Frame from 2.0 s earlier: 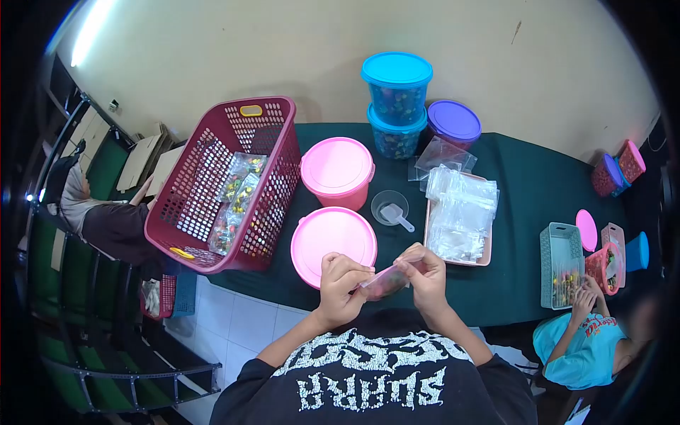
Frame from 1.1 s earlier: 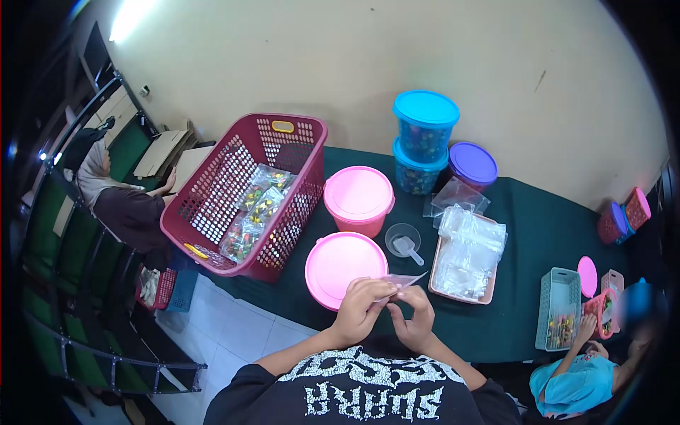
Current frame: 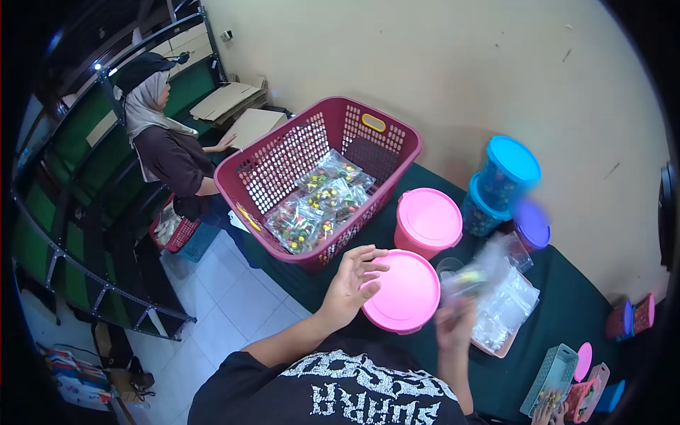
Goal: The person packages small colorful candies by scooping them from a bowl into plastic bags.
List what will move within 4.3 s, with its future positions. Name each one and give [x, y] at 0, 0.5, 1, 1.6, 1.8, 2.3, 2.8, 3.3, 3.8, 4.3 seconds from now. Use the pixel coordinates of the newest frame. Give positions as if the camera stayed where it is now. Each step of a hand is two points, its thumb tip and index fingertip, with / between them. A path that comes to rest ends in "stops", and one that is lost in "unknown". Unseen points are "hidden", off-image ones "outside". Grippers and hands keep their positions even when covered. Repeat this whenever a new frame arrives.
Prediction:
clear zip bag filled with candies: [474, 276] [336, 207] [300, 190] [301, 218] stops
clear plastic zip bag: hidden hidden hidden hidden hidden hidden hidden [504, 310] [515, 312] [496, 338]
left hand: [379, 281]/[375, 248] [282, 203]/[294, 190] [270, 178]/[258, 154] [285, 203]/[294, 177] [317, 241]/[332, 224] [466, 330]/[476, 320] [482, 333]/[490, 308] [478, 335]/[485, 314] [479, 335]/[484, 314] [511, 323]/[521, 317]
right hand: [467, 295]/[457, 291] [326, 222]/[333, 211] [293, 183]/[322, 179] [364, 221]/[355, 212] [412, 266]/[404, 258] [503, 339]/[503, 338] [506, 330]/[515, 326] [504, 325]/[513, 327] [523, 327]/[524, 330] [481, 364]/[483, 358]

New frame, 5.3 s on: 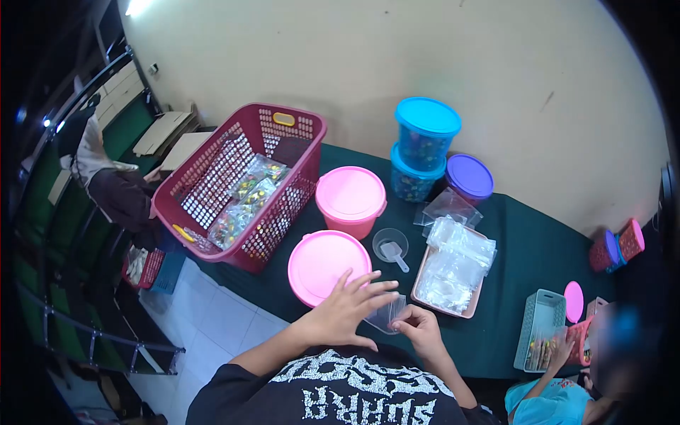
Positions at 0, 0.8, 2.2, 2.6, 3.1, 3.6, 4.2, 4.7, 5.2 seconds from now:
clear plastic zip bag: [385, 312] [307, 281] [276, 261] [277, 263] [285, 266] [285, 271] [293, 265] [288, 257] [287, 257]
round pink bucket lid: [329, 268] [329, 268] [346, 186] stops
small translucent plastic scoop: [393, 253] [393, 253] hidden [393, 252] [396, 238] [339, 269] [322, 282] [331, 270] [317, 264]
left hand: [378, 347]/[395, 294] [306, 291]/[304, 257] [281, 276]/[279, 242] [283, 277]/[281, 243] [295, 270]/[294, 242] [296, 259]/[306, 244] [301, 269]/[310, 246] [290, 270]/[293, 236] [299, 281]/[309, 245]
right hand: [393, 323]/[395, 325] [320, 287]/[327, 283] [347, 218]/[348, 212] [397, 261]/[408, 251] [405, 252]/[410, 247] [349, 281]/[349, 273] [328, 294]/[334, 288] [344, 275]/[351, 279] [330, 265]/[340, 264]

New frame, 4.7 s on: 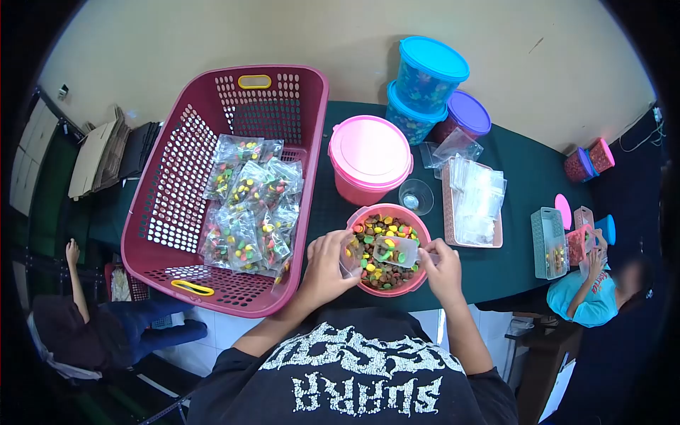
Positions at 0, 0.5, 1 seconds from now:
clear plastic zip bag: [351, 258] [353, 260] [361, 284]
small translucent plastic scoop: [401, 252] [400, 256] [377, 269]
left hand: [358, 271]/[349, 232] [376, 279]/[381, 237] [391, 289]/[407, 247]
right hand: [420, 253]/[426, 254] [419, 252]/[429, 248] [402, 281]/[397, 273]

